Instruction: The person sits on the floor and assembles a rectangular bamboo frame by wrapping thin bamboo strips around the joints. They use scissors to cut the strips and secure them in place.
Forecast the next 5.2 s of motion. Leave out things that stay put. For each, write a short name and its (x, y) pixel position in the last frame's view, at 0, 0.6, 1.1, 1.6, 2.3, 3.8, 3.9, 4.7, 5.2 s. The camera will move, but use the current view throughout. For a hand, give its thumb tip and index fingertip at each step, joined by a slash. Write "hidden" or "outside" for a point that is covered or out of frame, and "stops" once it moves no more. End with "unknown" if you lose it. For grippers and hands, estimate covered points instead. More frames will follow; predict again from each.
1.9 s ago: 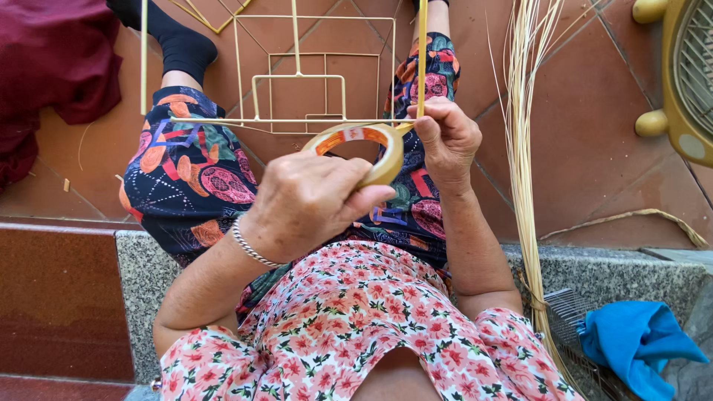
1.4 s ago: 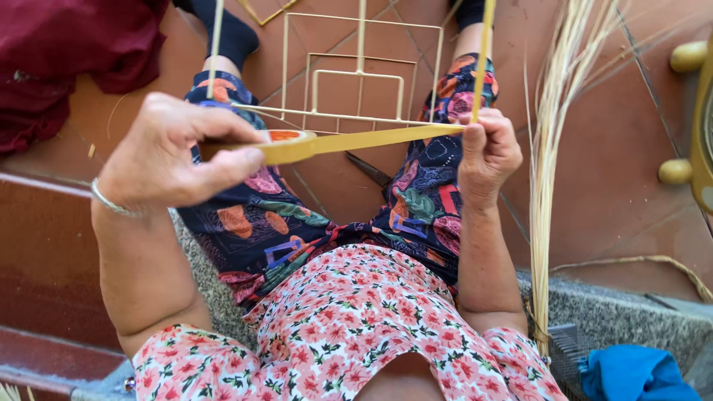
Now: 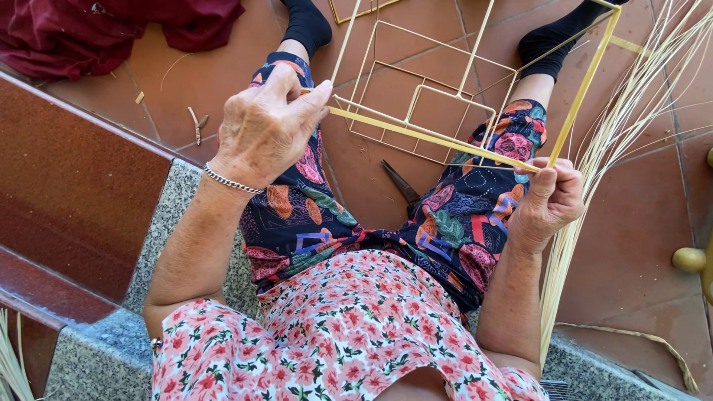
cream rectangular wire frame: (457, 78) (463, 75) (461, 73) (460, 73) (469, 65) (463, 65) (464, 63) (461, 66) (472, 66)
roll of yellow tape: (292, 98) hidden hidden hidden (301, 124) (302, 129) (306, 133) (340, 137) (346, 137)
left hand: (324, 113)/(329, 87) (335, 108)/(335, 89) (330, 94)/(330, 90) (328, 94)/(325, 93) (333, 108)/(331, 100) (330, 106)/(320, 98) (331, 111)/(321, 107) (338, 101)/(335, 101) (348, 101)/(358, 88)
right hand: (548, 170)/(542, 172) (550, 170)/(543, 171) (551, 166)/(544, 168) (574, 167)/(599, 159) (332, 52)/(363, 54) (337, 67)/(361, 77) (339, 63)/(361, 77) (335, 106)/(353, 94) (347, 104)/(361, 101)

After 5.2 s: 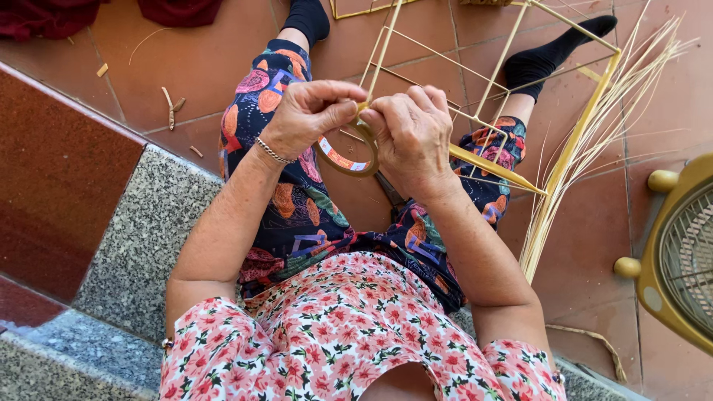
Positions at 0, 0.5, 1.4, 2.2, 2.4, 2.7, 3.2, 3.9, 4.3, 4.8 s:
cream rectangular wire frame: (485, 89) (478, 89) (465, 86) (479, 82) (489, 78) (514, 77) (404, 59) (388, 59) (380, 59) (386, 68)
roll of yellow tape: (350, 143) (339, 137) (330, 135) (351, 142) (363, 142) (384, 120) (457, 101) (443, 132) (413, 129) (310, 106)
left hand: (354, 106)/(364, 94) (343, 105)/(348, 103) (332, 102)/(346, 102) (368, 104)/(359, 104) (371, 101)/(362, 108) (338, 97)/(361, 131) (427, 72)/(444, 83) (446, 125)/(438, 129) (412, 116)/(403, 124) (292, 88)/(289, 100)
right hand: (358, 110)/(374, 109) (394, 131)/(401, 117) (356, 114)/(360, 108) (369, 99)/(392, 97) (376, 94)/(391, 102) (424, 72)/(427, 90) (529, 92)/(521, 102) (506, 139)/(492, 134) (496, 138)/(496, 137) (500, 134)/(500, 136)

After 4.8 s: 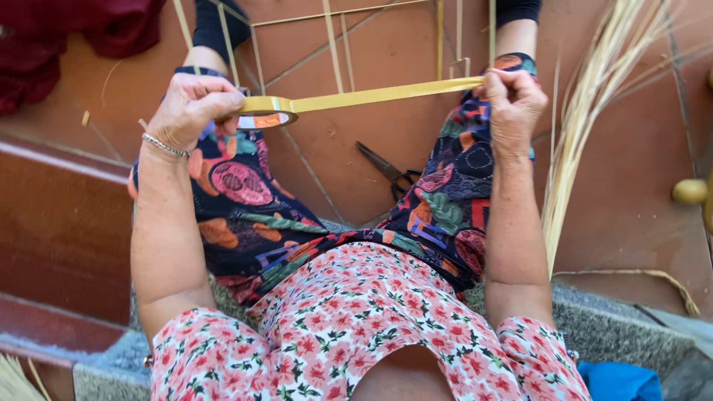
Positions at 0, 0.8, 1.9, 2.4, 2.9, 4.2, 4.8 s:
cream rectangular wire frame: (340, 39) (332, 46) (343, 48) (353, 42) (346, 30) (361, 28) (359, 26)
roll of yellow tape: (260, 113) (199, 138) (200, 132) (239, 151) (282, 150) (287, 143) (287, 142)
left hand: (234, 101)/(237, 114) (220, 110)/(204, 102) (218, 101)/(204, 99) (248, 115)/(236, 120) (290, 134)/(274, 144) (297, 130)/(280, 139) (296, 129)/(278, 138)
right hand: (489, 74)/(489, 76) (497, 63)/(498, 67) (496, 68)/(497, 70) (538, 47)/(527, 36) outside (500, 31)/(502, 21) (439, 50)/(443, 51)

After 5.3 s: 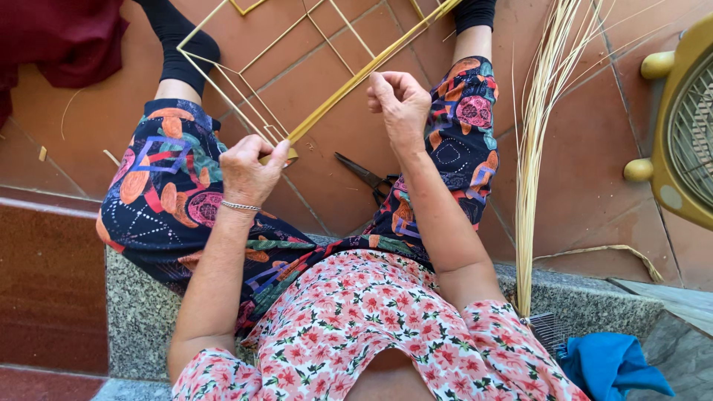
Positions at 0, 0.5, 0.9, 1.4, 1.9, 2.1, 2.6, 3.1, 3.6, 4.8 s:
cream rectangular wire frame: (306, 53) (302, 58) (305, 58) (308, 55) (322, 47) (328, 48) (322, 87) (317, 91) (324, 81) (295, 63)
roll of yellow tape: (276, 158) (277, 158) (279, 159) (272, 151) (257, 168) (268, 167) (294, 162) (278, 182) (290, 161) (279, 142)
left hand: (285, 142)/(269, 156) (290, 144)/(273, 157) (294, 145)/(273, 158) (297, 143)/(280, 151) (296, 140)/(280, 145) (300, 141)/(285, 148) (323, 169)/(291, 156) (288, 180)/(280, 183) (286, 156)/(282, 166) (196, 180)/(250, 152)
right hand: (373, 75)/(374, 75) (351, 76)/(343, 80) (302, 127)/(299, 121) (301, 127)/(298, 118) (301, 134)/(318, 129) (299, 151)/(295, 144) (306, 143)/(311, 137) (298, 144)/(297, 136) (300, 146)/(304, 141) (375, 43)/(366, 47)

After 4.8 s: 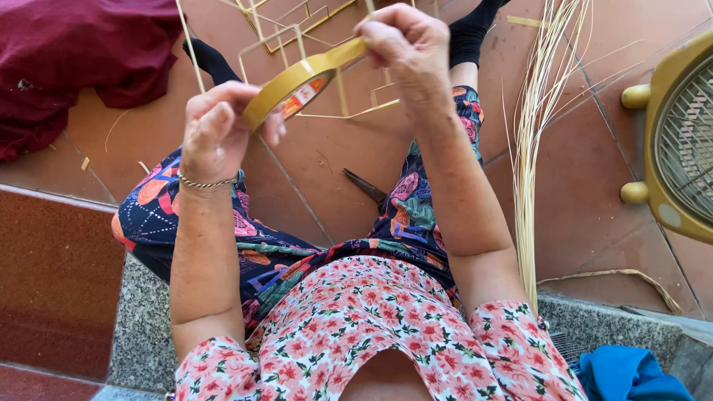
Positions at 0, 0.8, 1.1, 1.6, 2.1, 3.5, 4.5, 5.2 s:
cream rectangular wire frame: (306, 45) (317, 65) (323, 70) (321, 61) (321, 62) (329, 69) (344, 58) (345, 63)
roll of yellow tape: (290, 91) (303, 104) (228, 117) (188, 133) hidden (209, 138) (242, 138) (286, 145)
left hand: (222, 110)/(266, 102) (285, 85)/(285, 103) (208, 94)/(211, 106) (225, 106)/(183, 108) (245, 117)/(237, 106) (294, 123)/(277, 124) (261, 146)/(225, 83) (278, 129)/(283, 147)
right hand: (370, 29)/(363, 33) (416, 69)/(417, 57) (418, 66)/(421, 51) (425, 57)/(427, 42) (413, 50)/(422, 43) (391, 78)/(393, 54) (271, 124)/(274, 116) (263, 101)/(280, 106)

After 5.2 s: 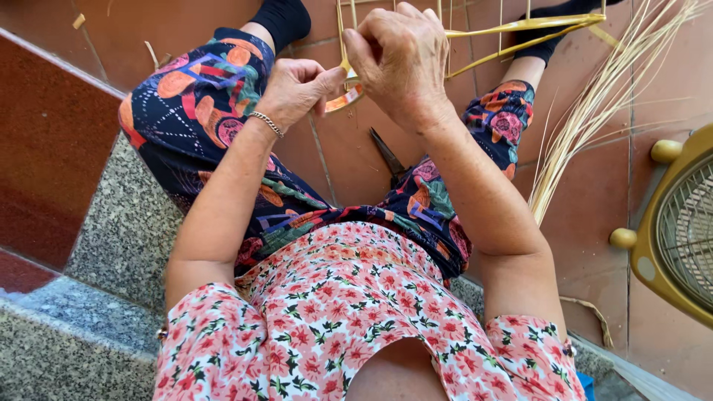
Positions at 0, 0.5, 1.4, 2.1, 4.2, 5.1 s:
cream rectangular wire frame: (462, 28) (429, 24) (389, 44) (411, 59) (409, 51) (369, 67)
roll of yellow tape: (338, 92) (421, 21) (428, 92) (265, 95) (276, 84) (272, 96)
left hand: (338, 72)/(332, 93) (356, 7)/(388, 28) (432, 81)/(422, 96) (277, 80)/(267, 87) (331, 92)/(331, 90) (335, 102)/(326, 99)
right hand: (351, 34)/(367, 48) outside/(577, 6) (534, 74)/(533, 73) (539, 67)/(539, 66) unknown

